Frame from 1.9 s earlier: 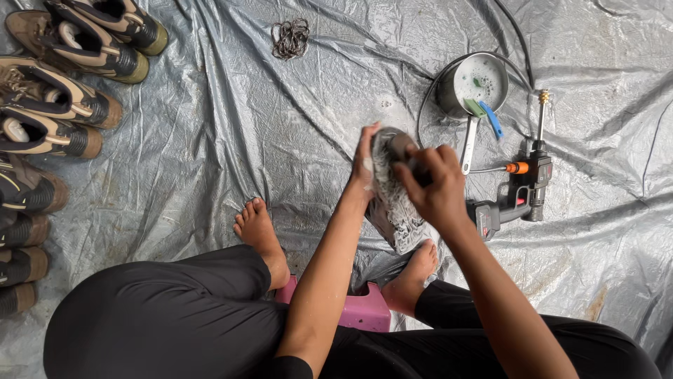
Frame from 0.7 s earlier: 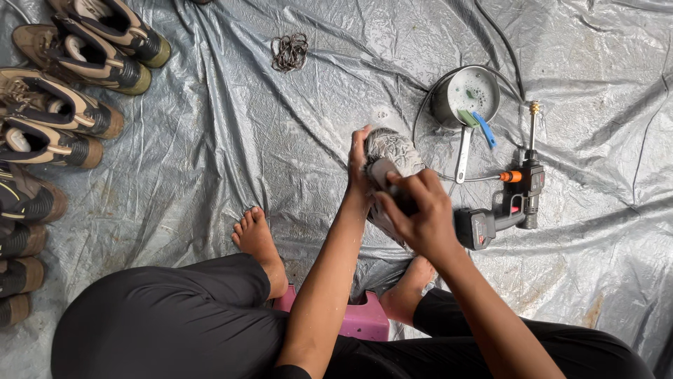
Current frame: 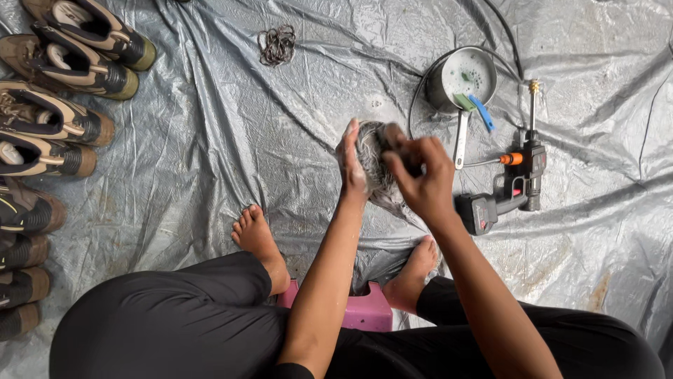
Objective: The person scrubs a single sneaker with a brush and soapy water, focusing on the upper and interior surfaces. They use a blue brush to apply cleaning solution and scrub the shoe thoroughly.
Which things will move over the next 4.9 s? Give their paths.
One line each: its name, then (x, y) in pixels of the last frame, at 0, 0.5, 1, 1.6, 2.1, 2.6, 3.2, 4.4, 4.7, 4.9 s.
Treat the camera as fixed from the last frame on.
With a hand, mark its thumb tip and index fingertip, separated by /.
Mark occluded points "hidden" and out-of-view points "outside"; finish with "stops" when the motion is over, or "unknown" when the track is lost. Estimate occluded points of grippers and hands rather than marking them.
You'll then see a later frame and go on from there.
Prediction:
soapy sneaker: (379, 168) (371, 165) (365, 166) (366, 173) (357, 175) (354, 177) (370, 167) stops
dark-bristled hand scrub brush: (402, 148) (377, 159) (383, 143) (390, 151) (373, 154) (368, 161) (362, 164) (384, 137) (382, 149) (374, 159)
left hand: (373, 140)/(361, 123) (355, 143)/(370, 148) (337, 157)/(351, 152) (361, 148)/(361, 149) (345, 148)/(344, 148) (344, 154)/(343, 158) (343, 150)/(341, 152) (360, 154)/(360, 146) (361, 154)/(361, 148) (355, 155)/(356, 148)
right hand: (387, 161)/(406, 156) (365, 175)/(380, 172) (370, 154)/(384, 148) (378, 152)/(390, 150) (363, 162)/(374, 160) (358, 169)/(367, 167) (352, 175)/(364, 169) (377, 142)/(385, 132) (375, 158)/(381, 150) (369, 169)/(374, 162)

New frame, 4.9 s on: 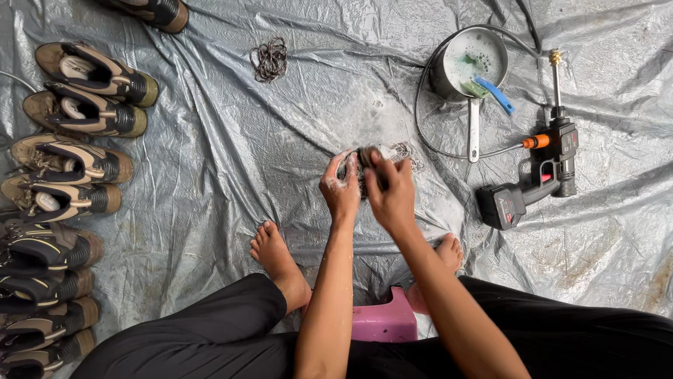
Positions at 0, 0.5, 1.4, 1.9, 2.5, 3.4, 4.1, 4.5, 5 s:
soapy sneaker: (368, 172) (372, 172) (371, 176) (373, 172) (372, 174) (380, 159) (376, 177) (340, 173) (338, 176)
dark-bristled hand scrub brush: (373, 166) (376, 168) (385, 140) (394, 177) (382, 141) (430, 172) (429, 176) (388, 188) (374, 192)
left hand: (354, 163)/(354, 156) (350, 168)/(350, 161) (359, 166)/(360, 158) (348, 164)/(349, 158) (356, 167)/(357, 160) (393, 181)/(375, 181) (392, 180)/(394, 183) (362, 179)/(358, 184) (367, 185)/(361, 188)
right hand: (369, 177)/(374, 169) (368, 176)/(375, 167) (378, 146)/(387, 139) (389, 185)/(396, 177) (377, 144)/(384, 139) (430, 164)/(438, 167) (425, 186)/(435, 169) (384, 202)/(392, 190) (370, 203)/(379, 194)

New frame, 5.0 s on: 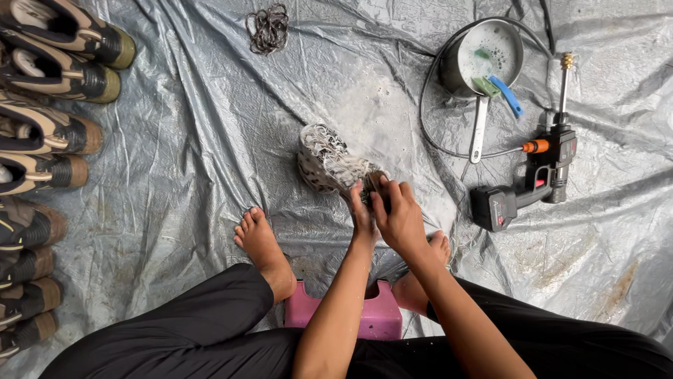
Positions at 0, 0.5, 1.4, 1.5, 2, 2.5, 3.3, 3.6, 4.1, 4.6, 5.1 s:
soapy sneaker: (341, 167) (359, 176) (368, 170) (375, 173) (379, 167) (384, 160) (383, 178) (386, 185) (380, 183) (386, 189) (395, 184)
dark-bristled hand scrub brush: (379, 189) (393, 169) (403, 210) (427, 185) (425, 189) (406, 194) (398, 163) (404, 163) (383, 181) (410, 187) (418, 180)
left hand: (371, 181)/(363, 182) (378, 193)/(364, 189) (366, 181)/(380, 175) (383, 191)/(393, 183) (383, 184)/(392, 176) (375, 176)/(381, 164) (359, 177)/(383, 178) (363, 187)/(381, 185) (367, 176)/(383, 176) (379, 198)/(396, 190) (377, 177)/(405, 184)
right hand: (374, 201)/(383, 193) (385, 170)/(396, 164) (394, 226)/(407, 212) (418, 192)/(432, 186) (415, 199)/(430, 192) (398, 207)/(411, 193) (392, 177)/(402, 161) (398, 173)/(407, 159) (380, 196)/(386, 182) (405, 196)/(419, 189) (422, 185)/(424, 175)

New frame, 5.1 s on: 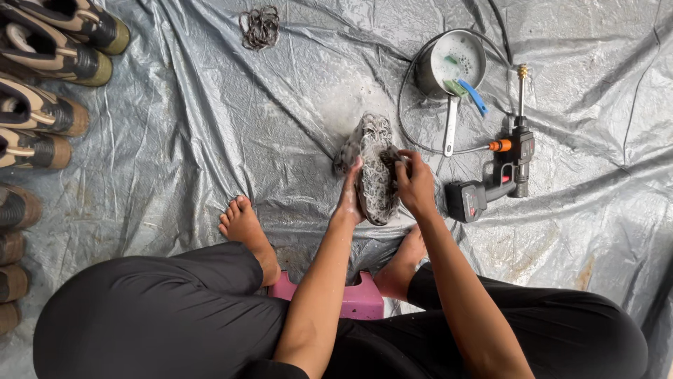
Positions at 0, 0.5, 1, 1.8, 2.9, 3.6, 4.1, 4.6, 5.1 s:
soapy sneaker: (373, 168) (370, 174) (353, 160) (354, 159) (358, 164) (361, 166) (365, 162) (359, 174) (353, 172)
dark-bristled hand scrub brush: (394, 163) (388, 160) (366, 161) (356, 164) (389, 155) (393, 151) (374, 174) (373, 158) (367, 157)
left hand: (357, 159)/(382, 171) (358, 177)/(378, 182) (341, 158)/(368, 160) (339, 152)/(365, 161) (349, 155)/(371, 164) (354, 161)/(373, 162) (352, 161)/(374, 163) (345, 155)/(374, 152) (340, 148)/(370, 155)
right hand: (398, 167)/(400, 158) (390, 160)/(390, 154) (350, 170)/(367, 157) (362, 169)/(380, 162) (374, 157)/(393, 152) (374, 153)/(396, 149) (372, 179)/(382, 178) (372, 170)/(371, 154) (381, 160)/(375, 160)

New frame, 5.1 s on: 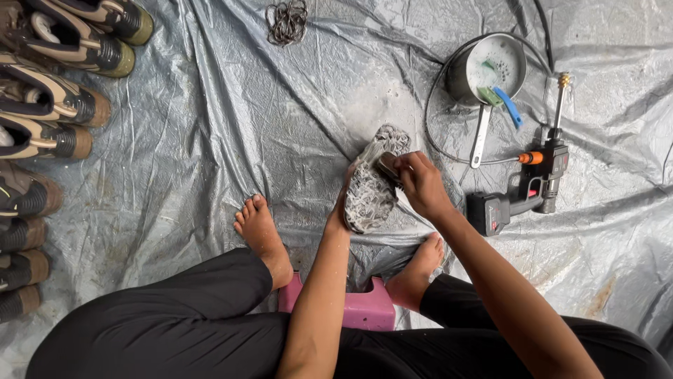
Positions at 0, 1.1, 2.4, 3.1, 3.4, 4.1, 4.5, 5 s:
soapy sneaker: (373, 181) (379, 194) (386, 171) (391, 177) (398, 180) (411, 190) (407, 192) (412, 177)
dark-bristled hand scrub brush: (390, 168) (416, 150) (394, 136) (415, 119) (422, 127) (425, 147) (415, 154) (405, 166)
left hand: (363, 156)/(393, 164) (380, 178)/(358, 173) (388, 163)/(361, 134) (408, 168)/(390, 141) (408, 173)/(392, 151) (424, 191)/(386, 153) (414, 218)/(411, 163) (400, 201)/(395, 161)
right hand: (405, 173)/(399, 173) (412, 137)/(418, 138) (386, 156)/(394, 135) (405, 139)/(412, 121) (407, 149)/(416, 134) (426, 152)/(435, 142) (418, 163)/(427, 149) (398, 183)/(403, 165)

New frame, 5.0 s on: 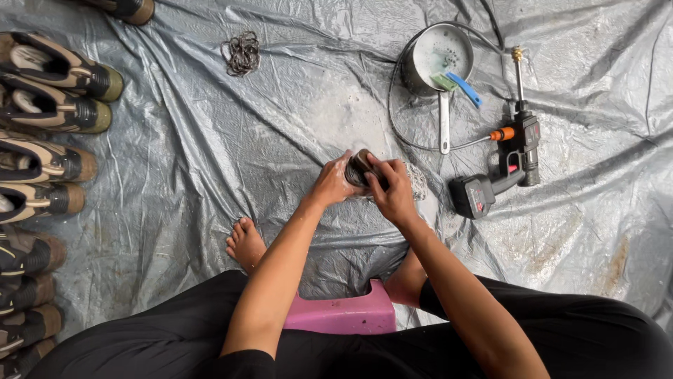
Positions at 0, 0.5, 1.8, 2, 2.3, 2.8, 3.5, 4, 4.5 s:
dark-bristled hand scrub brush: (371, 168) (381, 170) (381, 184) (376, 159) (382, 163) (383, 178) (383, 177) (379, 180) (373, 187)
left hand: (374, 203)/(362, 166) (376, 204)/(362, 169) (371, 201)/(359, 167) (372, 200)/(359, 166) (375, 202)/(361, 166) (377, 196)/(356, 170) (377, 201)/(350, 176) (374, 205)/(349, 176) (370, 203)/(345, 176)
right hand: (368, 186)/(369, 168) (376, 180)/(377, 165) (374, 196)/(375, 180) (372, 174)/(373, 158) (379, 175)/(382, 161) (378, 186)/(383, 172) (376, 186)/(382, 174) (373, 191)/(379, 179) (370, 195)/(375, 181)

